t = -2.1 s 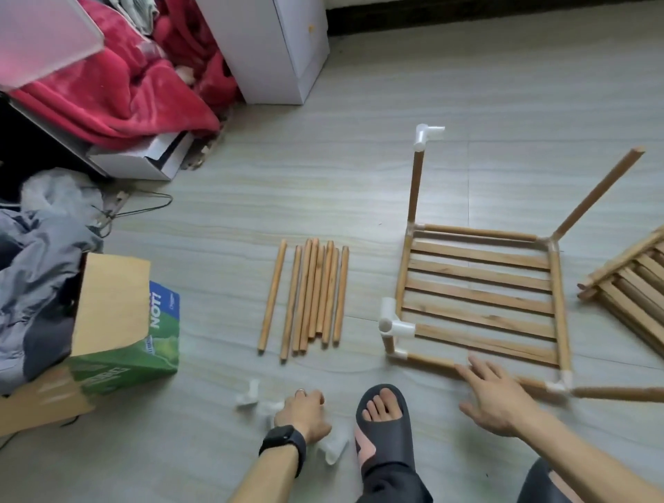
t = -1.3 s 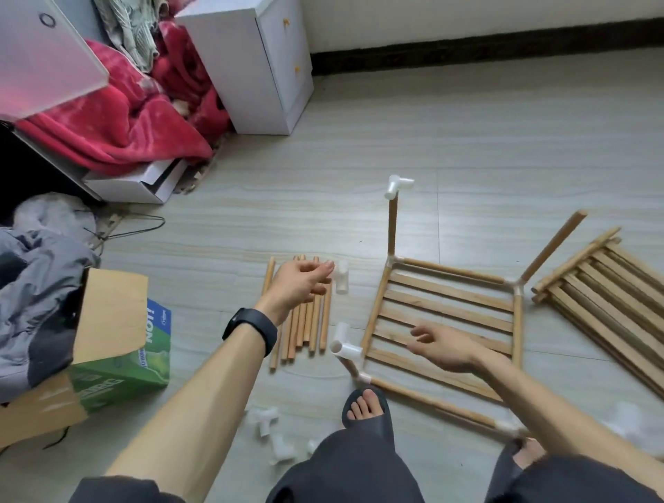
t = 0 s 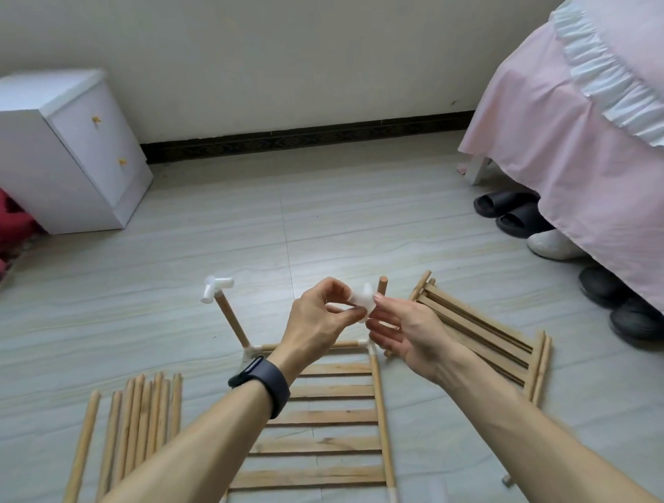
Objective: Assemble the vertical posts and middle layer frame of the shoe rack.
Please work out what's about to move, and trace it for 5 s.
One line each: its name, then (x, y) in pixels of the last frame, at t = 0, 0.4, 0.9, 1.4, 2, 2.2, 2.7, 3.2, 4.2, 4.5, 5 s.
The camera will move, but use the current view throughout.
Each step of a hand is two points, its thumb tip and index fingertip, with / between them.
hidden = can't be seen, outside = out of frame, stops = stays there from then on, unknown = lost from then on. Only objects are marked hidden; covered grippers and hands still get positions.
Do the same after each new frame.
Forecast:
white plastic corner connector: (362, 299) (379, 280) (385, 277) (385, 272) (381, 275) (381, 275) (378, 271) (374, 272) (375, 272) (347, 237) (347, 237)
left hand: (365, 311)/(351, 301) (313, 283)/(316, 275) (231, 282)/(228, 272) (231, 281)/(226, 274) (235, 281)/(229, 274) (234, 281)/(228, 274) (234, 283)/(229, 276) (232, 286)/(226, 279) (234, 285)/(232, 275) (213, 314)/(203, 270) (205, 480)/(207, 490)
right hand: (371, 298)/(364, 304) (381, 275)/(378, 271) (385, 274)/(383, 270) (385, 266)/(384, 269) (384, 268)/(375, 269) (367, 259)/(374, 265) (381, 279)/(389, 266) (380, 281)/(380, 273) (377, 280)/(380, 273) (379, 298)/(394, 254) (377, 465)/(380, 488)

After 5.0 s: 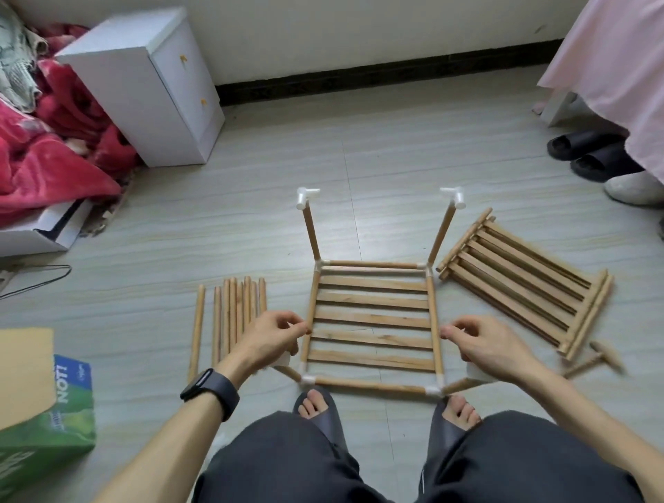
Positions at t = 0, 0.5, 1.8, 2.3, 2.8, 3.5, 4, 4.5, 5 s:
wooden rod: (197, 332) (197, 332) (197, 332) (197, 332) (197, 332) (201, 348) (294, 248) (431, 310) (420, 315)
left hand: (310, 323)/(310, 331) (275, 288)/(281, 300) (276, 278)/(282, 298) (263, 270)/(277, 280) (212, 372)/(196, 365) (199, 388)/(193, 394) (236, 307)/(238, 302) (305, 306)/(303, 304) (297, 309)/(302, 305)
right hand: (441, 327)/(442, 343) (447, 259)/(449, 282) (449, 280)/(457, 302) (436, 266)/(442, 257) (360, 359)/(354, 332) (370, 374)/(368, 344) (339, 274)/(341, 280) (439, 293)/(422, 307) (424, 297)/(408, 310)

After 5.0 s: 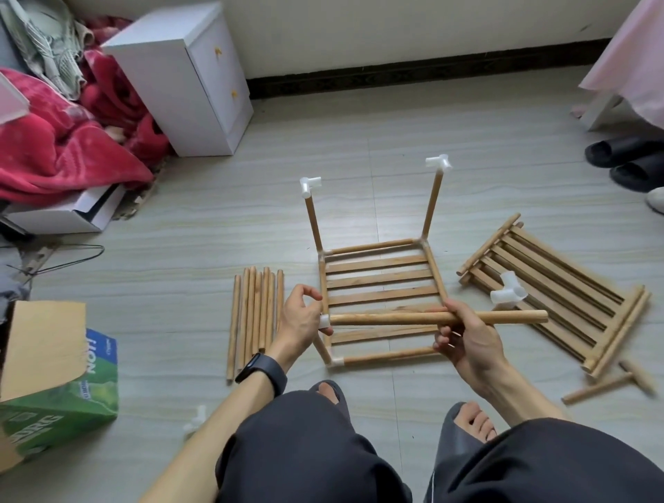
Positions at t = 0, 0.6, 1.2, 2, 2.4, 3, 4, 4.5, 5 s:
white plastic corner connector: (439, 163) (439, 163) (439, 163) (439, 163) (439, 163) (439, 163) (439, 163) (386, 143) (367, 134)
wooden shoe rack frame with posts: (382, 296) (382, 296) (382, 296) (382, 296) (382, 296) (382, 296) (382, 296) (360, 275) (356, 273)
wooden rod: (438, 317) (419, 310) (433, 310) (387, 320) (353, 322) (396, 311) (403, 314) (395, 282) (411, 261)
left hand: (315, 302)/(320, 298) (311, 299)/(315, 297) (444, 291)/(437, 283) (504, 314)/(482, 314) (500, 316)/(476, 313) (311, 268)/(323, 279) (305, 286)/(325, 280) (307, 246)/(307, 243) (277, 197)/(271, 175)
right hand: (444, 298)/(427, 311) (411, 295)/(397, 304) (516, 294)/(505, 318) (515, 281)/(495, 314) (506, 280)/(495, 316) (485, 281)/(477, 294) (478, 276)/(480, 290) (469, 196)/(485, 216) (397, 240)/(413, 242)

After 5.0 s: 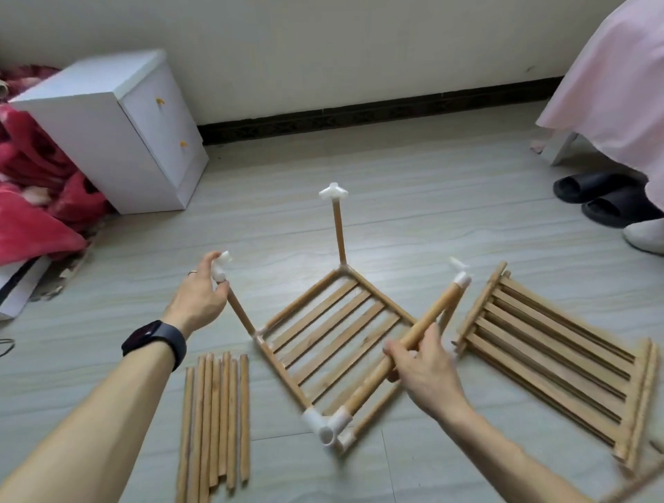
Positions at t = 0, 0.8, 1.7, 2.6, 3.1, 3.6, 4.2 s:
white plastic corner connector: (333, 192) (220, 296) (215, 403) (270, 421) (276, 423) (289, 411) (293, 432)
wooden shoe rack frame with posts: (335, 344) (355, 353) (352, 369) (353, 364) (357, 361) (363, 361) (367, 362)
wooden rod: (402, 347) (429, 242) (362, 233) (334, 231) (341, 228) (346, 225) (349, 230)
left hand: (228, 283)/(219, 255) (337, 456)/(358, 384) (221, 387)/(225, 391) (276, 408)/(281, 403) (280, 410)/(285, 404) (291, 382)/(292, 384) (293, 406)/(296, 432)
right hand: (385, 339)/(405, 336) (386, 429)/(375, 398) (457, 387)/(451, 409) (488, 347)/(457, 379) (530, 377)/(487, 407) (530, 357)/(491, 378) (513, 393)/(498, 395)

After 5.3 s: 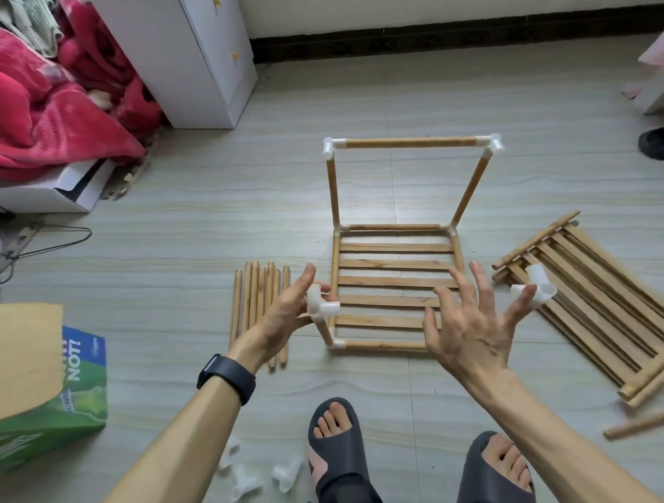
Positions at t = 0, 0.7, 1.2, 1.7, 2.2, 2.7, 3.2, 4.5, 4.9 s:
white plastic corner connector: (321, 304) (321, 304) (321, 304) (321, 304) (352, 330) (349, 334) (354, 341) (332, 340) (332, 340)
wooden rod: (236, 311) (236, 311) (243, 339) (447, 281) (511, 351) (497, 345) (471, 335) (503, 318) (506, 317)
left hand: (315, 263)/(333, 292) (241, 368)/(227, 360) (248, 369)/(250, 376) (334, 298)/(351, 281) (352, 317)/(354, 315) (346, 320)/(350, 318) (342, 318)/(343, 317) (506, 310)/(487, 324) (506, 309)/(487, 322)
right hand: (436, 310)/(444, 297) (412, 390)/(394, 355) (411, 384)/(402, 346) (446, 270)/(421, 274) (524, 326)/(502, 336) (510, 322)/(489, 329) (472, 309)/(460, 324) (590, 277)/(548, 294) (572, 285)/(542, 306)

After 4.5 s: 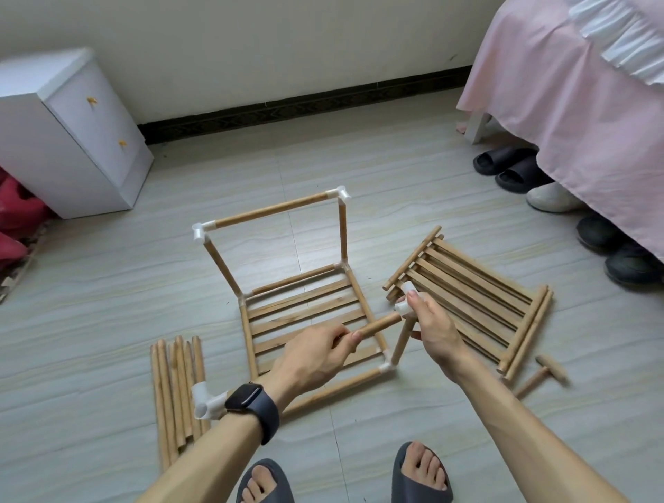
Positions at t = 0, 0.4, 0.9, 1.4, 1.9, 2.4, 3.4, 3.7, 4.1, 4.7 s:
white plastic corner connector: (207, 402) (207, 402) (213, 404) (213, 390) (214, 377) (210, 376) (217, 382) (224, 384) hidden hidden
wooden rod: (271, 209) (271, 209) (271, 209) (281, 204) (286, 203) (289, 204) (284, 203) (266, 208) stops
wooden rod: (348, 339) (349, 337) (316, 352) (311, 353) (309, 352) (308, 354) (310, 354) (311, 339) (323, 351) (309, 337)
left hand: (358, 330)/(353, 345) (358, 329)/(352, 343) (213, 361)/(209, 359) (205, 352)/(213, 347) (213, 345)/(213, 343) (216, 330)/(225, 359) (200, 346)/(207, 369) (223, 345)/(233, 369) (252, 373)/(238, 394) (235, 356)/(216, 381)
right hand: (409, 287)/(394, 307) (401, 296)/(393, 317) (394, 302)/(385, 316) (394, 321)/(402, 336) (380, 322)/(378, 331) (384, 321)/(379, 317) (387, 316)/(381, 319) (378, 284)/(375, 284) (389, 314)/(379, 311) (380, 301)/(373, 306)

